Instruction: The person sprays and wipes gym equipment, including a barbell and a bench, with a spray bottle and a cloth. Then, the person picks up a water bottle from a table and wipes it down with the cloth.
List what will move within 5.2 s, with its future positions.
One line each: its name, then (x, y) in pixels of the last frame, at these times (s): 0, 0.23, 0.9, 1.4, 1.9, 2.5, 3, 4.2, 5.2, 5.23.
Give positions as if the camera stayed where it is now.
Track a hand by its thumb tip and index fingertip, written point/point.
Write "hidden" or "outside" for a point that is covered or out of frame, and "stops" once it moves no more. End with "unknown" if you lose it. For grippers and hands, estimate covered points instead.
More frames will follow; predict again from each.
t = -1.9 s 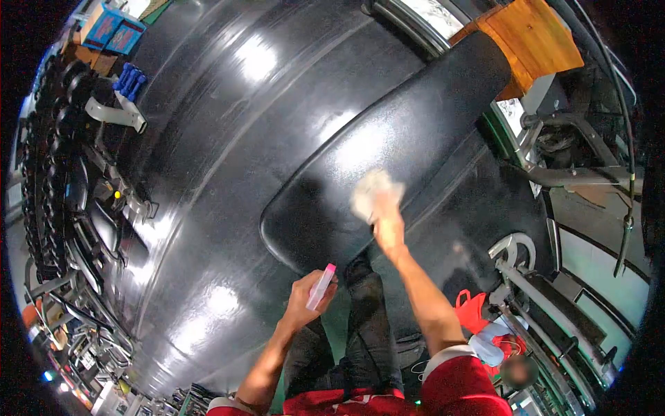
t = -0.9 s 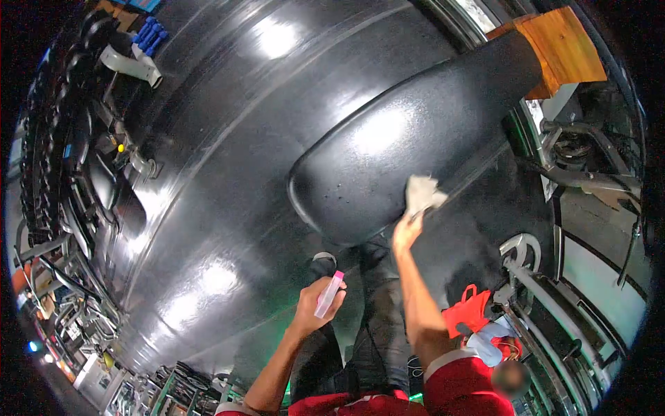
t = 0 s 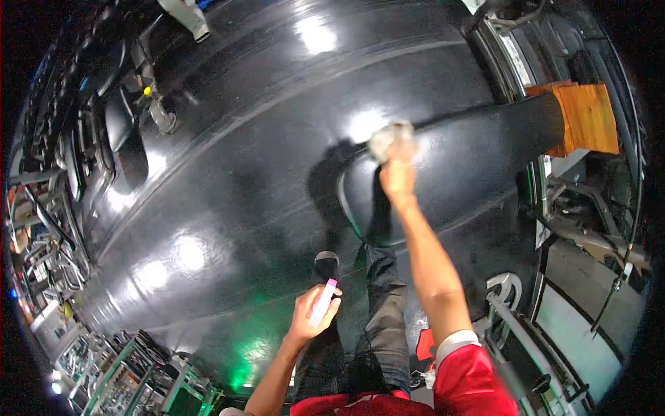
small spray bottle with pink top: (323, 303) (323, 303) (340, 302) (335, 304) (332, 304) (333, 301) (354, 303) (392, 297) (389, 276) (389, 274)
grey-beige cloth: (392, 142) (339, 184) (452, 201) (445, 183) (385, 185) (376, 152) (350, 204) (428, 205) (447, 178) (463, 167)
left hand: (338, 301)/(336, 293) (339, 300)/(337, 293) (354, 302)/(352, 294) (350, 302)/(349, 294) (347, 301)/(347, 293) (348, 298)/(348, 290) (369, 301)/(370, 294) (405, 298)/(408, 289) (406, 276)/(406, 266) (408, 274)/(406, 264)
right hand: (390, 159)/(395, 143) (344, 203)/(338, 191) (440, 221)/(445, 210) (444, 208)/(446, 189) (401, 192)/(394, 184) (390, 165)/(382, 154) (361, 221)/(350, 209) (421, 224)/(428, 212) (461, 195)/(456, 181) (470, 186)/(469, 171)

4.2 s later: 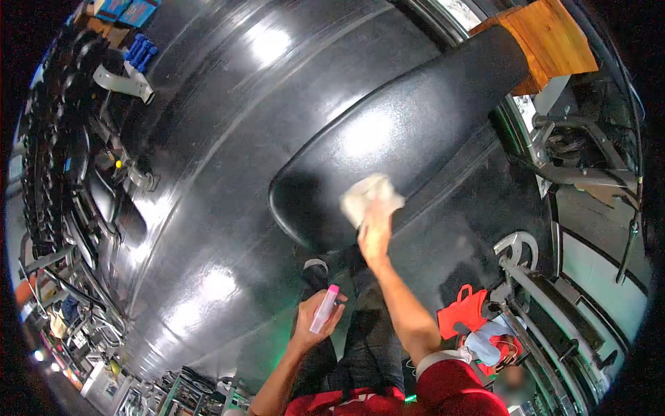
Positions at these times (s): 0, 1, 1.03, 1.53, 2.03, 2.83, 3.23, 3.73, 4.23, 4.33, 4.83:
small spray bottle with pink top: (324, 309) (306, 293) (303, 292) (304, 281) (286, 302) (208, 383) outside (133, 385) (59, 285) (51, 273) (31, 171)
grey-beige cloth: (371, 200) (384, 165) (398, 147) (329, 179) (299, 164) (314, 296) (252, 346) (175, 276) (134, 132) (125, 110) (115, 62)
left hand: (341, 307)/(341, 299) (325, 290)/(324, 280) (323, 288)/(321, 278) (326, 276)/(321, 266) (305, 299)/(302, 289) (228, 390)/(210, 378) outside (143, 390)/(125, 379) (61, 284)/(51, 268) (51, 269)/(44, 253) (33, 164)/(31, 154)
right hand: (369, 220)/(371, 207) (405, 178)/(394, 165) (414, 166)/(406, 150) (355, 182)/(339, 172) (302, 177)/(304, 164) (315, 310)/(320, 283) (259, 366)/(262, 326) (178, 289)/(175, 249) (124, 134)/(145, 108) (115, 110)/(139, 88) (106, 60)/(130, 42)

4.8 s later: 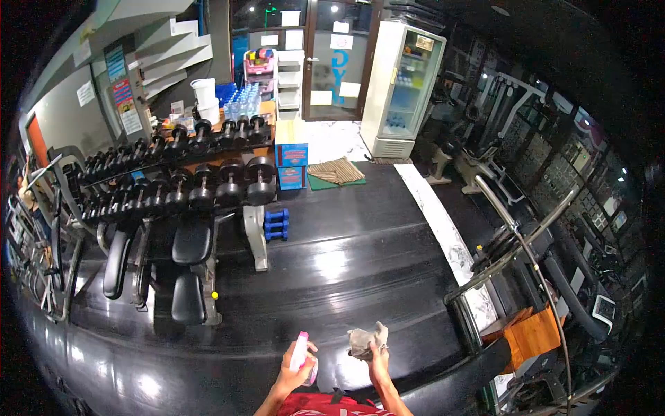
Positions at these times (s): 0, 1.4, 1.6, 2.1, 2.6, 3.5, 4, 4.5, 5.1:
small spray bottle with pink top: (300, 354) (301, 176) (299, 160) (287, 124) (288, 111) (267, 98) (264, 111) stops
grey-beige cloth: (367, 341) (347, 181) (337, 165) (321, 120) (319, 122) (303, 101) (297, 98) (298, 96) (325, 89)
left hand: (315, 358)/(310, 347) (313, 176)/(305, 169) (308, 162)/(302, 154) (293, 127)/(287, 119) (295, 112)/(288, 108) (272, 96)/(265, 96) (269, 109)/(261, 111) (271, 111)/(260, 111) (300, 105)/(293, 100)
right hand: (371, 343)/(374, 334) (354, 179)/(351, 181) (345, 162)/(340, 164) (326, 118)/(323, 118) (323, 120)/(321, 122) (307, 99)/(306, 101) (299, 95)/(300, 98) (300, 93)/(301, 96) (327, 88)/(326, 91)

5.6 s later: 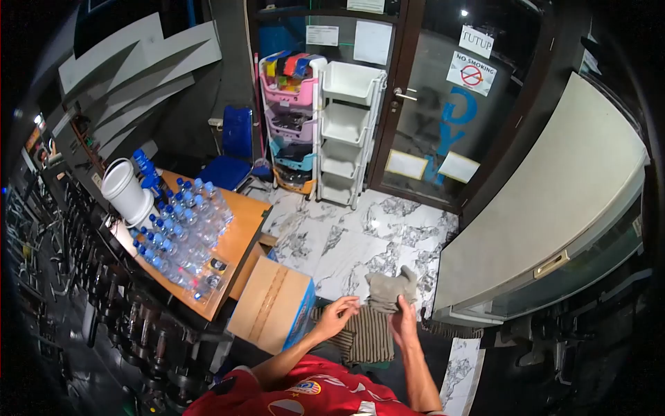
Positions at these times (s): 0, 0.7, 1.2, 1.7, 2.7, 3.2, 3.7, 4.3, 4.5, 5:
grey-beige cloth: (391, 289) (385, 212) (338, 174) (283, 152) (229, 167) (246, 169) (252, 175) (255, 166) (287, 161) (290, 158)
clear water bottle with light blue cap: (219, 205) (219, 205) (219, 205) (216, 203) (247, 205) (266, 190) (285, 190) (290, 186) stops
left hand: (351, 309)/(355, 299) (325, 217)/(326, 215) (271, 202)/(270, 199) (222, 190)/(204, 191) (245, 187)/(236, 198) (256, 170)/(252, 183) (278, 166)/(281, 181) (287, 161)/(289, 175) stops
right hand: (400, 297)/(398, 290) (395, 214)/(392, 213) (345, 180)/(343, 173) (297, 158)/(289, 151) (224, 157)/(223, 169) (248, 163)/(242, 167) (259, 170)/(257, 176) (270, 160)/(269, 163) (281, 157)/(284, 158) (282, 156)/(279, 159)

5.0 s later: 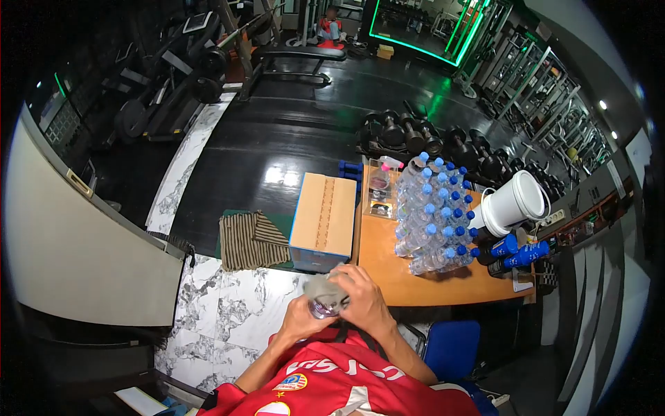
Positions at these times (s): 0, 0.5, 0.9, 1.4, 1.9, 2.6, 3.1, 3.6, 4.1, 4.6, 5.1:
grey-beige cloth: (325, 290) (355, 275) (326, 270) (317, 285) (343, 291) (345, 276) (342, 277) (348, 268) (363, 261) (372, 266) (377, 272)
clear water bottle with light blue cap: (323, 305) (313, 286) (315, 297) (315, 310) (322, 308) (336, 300) (341, 304) (346, 309) (356, 295) (371, 295) (374, 306)
left hand: (337, 317)/(325, 295) (324, 304)/(307, 283) (323, 311)/(305, 287) (315, 295)/(310, 277) (305, 281)/(321, 272) (322, 284)/(323, 268) (322, 285)/(330, 272) (324, 284)/(335, 273) (332, 273)/(346, 265) (350, 275)/(362, 269) (354, 288)/(366, 283)
right hand: (341, 296)/(339, 275) (363, 271)/(360, 266) (331, 276)/(333, 268) (330, 301)/(330, 279) (350, 287)/(349, 273) (348, 294)/(353, 270) (354, 299)/(342, 278) (360, 290)/(352, 266) (373, 281)/(367, 259) (385, 286)/(377, 266) (386, 292)/(382, 272)

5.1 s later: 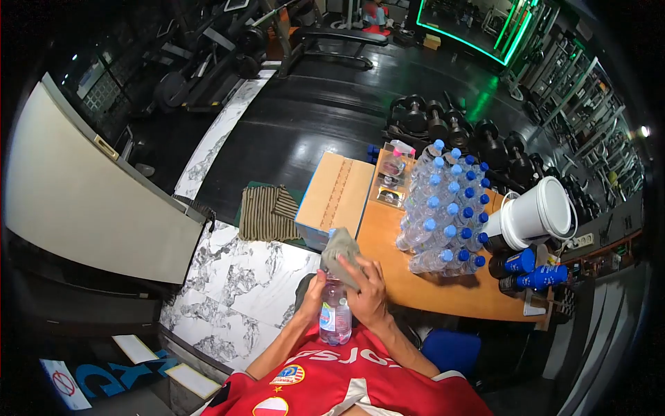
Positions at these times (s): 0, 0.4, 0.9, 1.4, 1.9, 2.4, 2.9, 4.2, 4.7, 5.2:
grey-beige cloth: (341, 257) (353, 257) (352, 252) (349, 250) (345, 255) (351, 257) (336, 255) (311, 291) (318, 295) (321, 290)
clear water bottle with light blue cap: (336, 293) (340, 294) (342, 294) (337, 291) (334, 292) (337, 294) (329, 294) (306, 295) (314, 299) (317, 298)
left hand: (319, 270)/(340, 268) (327, 270)/(346, 275) (331, 267)/(349, 273) (320, 266)/(344, 275) (320, 270)/(340, 275) (327, 273)/(343, 274) (312, 273)/(329, 274) (281, 274)/(314, 271) (289, 280)/(321, 279) (282, 279)/(319, 277)
right hand: (350, 282)/(342, 257) (362, 276)/(358, 252) (361, 273)/(353, 248) (355, 270)/(358, 241) (351, 271)/(352, 245) (352, 275)/(357, 248) (343, 274)/(341, 248) (331, 300)/(315, 283) (336, 308)/(315, 294) (337, 295)/(321, 280)

